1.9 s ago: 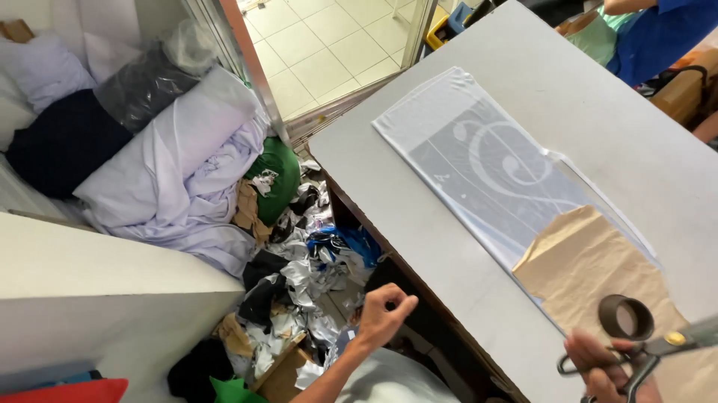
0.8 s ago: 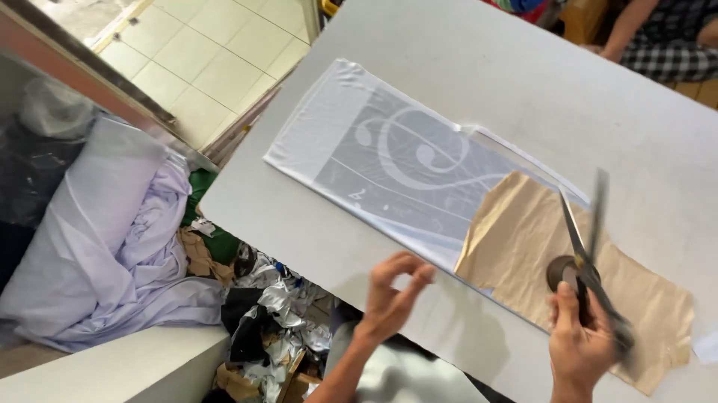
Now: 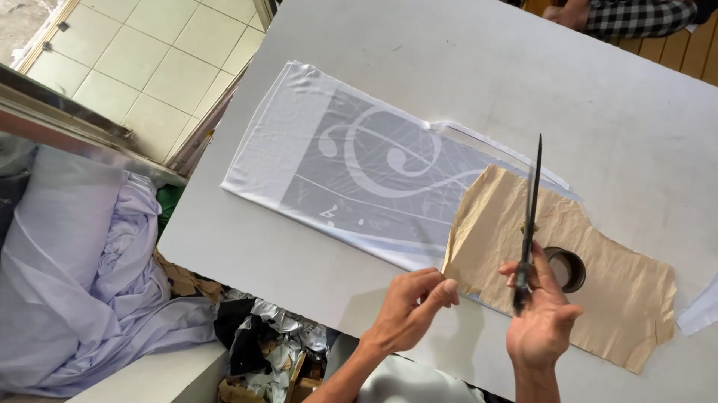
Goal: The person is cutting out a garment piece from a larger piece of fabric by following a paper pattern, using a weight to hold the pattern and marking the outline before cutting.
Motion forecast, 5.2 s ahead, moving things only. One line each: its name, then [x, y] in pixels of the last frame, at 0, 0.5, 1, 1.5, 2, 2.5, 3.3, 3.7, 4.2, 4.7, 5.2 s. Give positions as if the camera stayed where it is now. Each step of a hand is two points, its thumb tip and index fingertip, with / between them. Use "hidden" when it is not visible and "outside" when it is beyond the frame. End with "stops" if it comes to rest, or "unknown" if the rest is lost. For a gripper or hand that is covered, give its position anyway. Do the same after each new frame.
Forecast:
black tailor's scissors: [528, 229] [526, 213] [527, 180] [499, 153] [484, 146] [485, 147] [460, 135] [457, 133] [445, 126] [431, 118] [418, 113]
left hand: [455, 281]/[457, 307] [503, 287]/[490, 292] [276, 249]/[279, 264] [275, 245]/[279, 264] [275, 245]/[279, 265] [276, 245]/[280, 265] [276, 243]/[280, 263] stops
right hand: [568, 308]/[532, 243] [505, 275]/[532, 229] [560, 221]/[543, 192] [535, 186]/[518, 157] [519, 178]/[503, 147] [518, 183]/[503, 150] [488, 171]/[473, 135] [486, 170]/[473, 136] [472, 162]/[458, 129] [457, 154]/[442, 120] [442, 148]/[428, 112]

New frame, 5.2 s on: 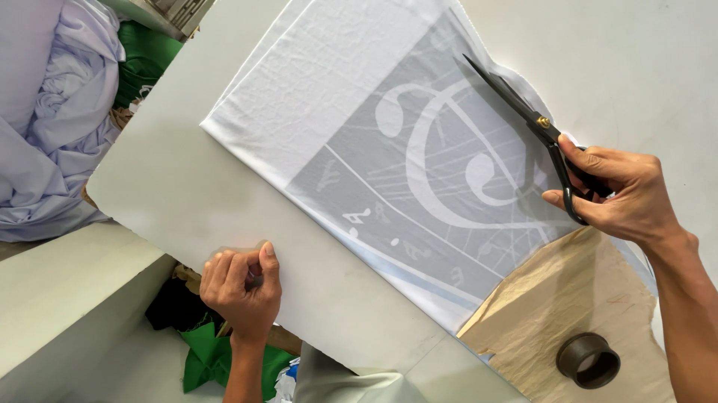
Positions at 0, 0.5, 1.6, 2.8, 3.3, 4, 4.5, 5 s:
black tailor's scissors: [542, 125] [540, 118] [525, 85] [538, 145] [453, 277] [206, 314] [205, 266] [226, 241]
left hand: [262, 242]/[264, 271] [261, 241]/[262, 272] [260, 242]/[261, 271] [253, 251]/[254, 276] [232, 138]/[229, 118] [254, 147]/[302, 54] [242, 166]/[303, 54] [240, 169]/[301, 54]
right hand: [546, 194]/[559, 135] [542, 188]/[555, 128] [528, 151]/[536, 100] [550, 229]/[561, 158] [431, 353]/[461, 297] [123, 390]/[210, 327] [138, 334]/[203, 283] [161, 293]/[217, 263]

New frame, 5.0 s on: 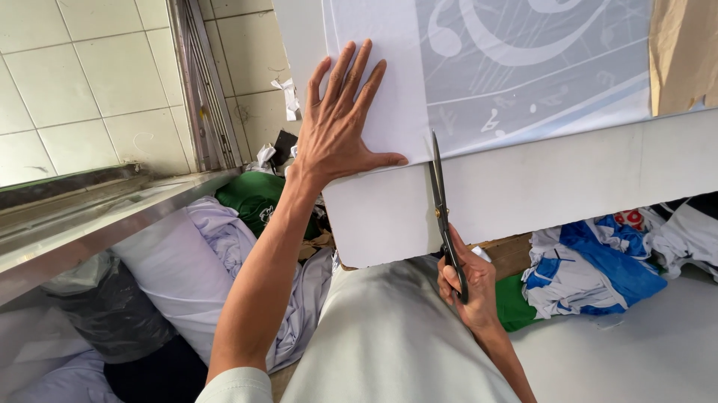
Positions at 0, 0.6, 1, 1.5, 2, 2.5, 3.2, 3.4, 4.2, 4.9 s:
black tailor's scissors: [442, 212] [443, 214] [439, 190] [440, 169] [439, 149] [435, 129] [427, 101] [431, 100] [428, 71] [423, 39]
right hand: [446, 267]/[451, 228] [444, 270]/[452, 230] [439, 248]/[448, 206] [443, 223]/[448, 185] [444, 204]/[446, 165] [443, 179]/[443, 145] [434, 158]/[438, 118] [437, 148]/[438, 115] [433, 134]/[438, 89] [430, 90]/[433, 60]

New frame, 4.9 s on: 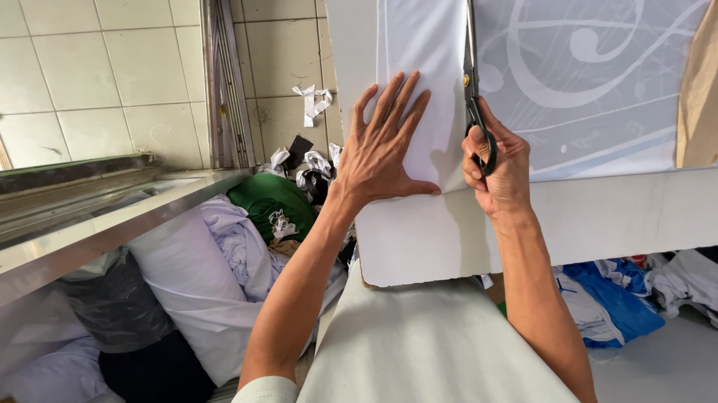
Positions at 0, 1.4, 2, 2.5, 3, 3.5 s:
black tailor's scissors: [470, 81] [608, 264] outside outside outside outside
wide white fabric offcut: [422, 69] [280, 232] hidden hidden hidden hidden
left hand: [441, 194]/[427, 93] [271, 230]/[262, 224] outside unknown
right hand: [473, 129]/[476, 99] [591, 323]/[578, 262] outside outside outside outside

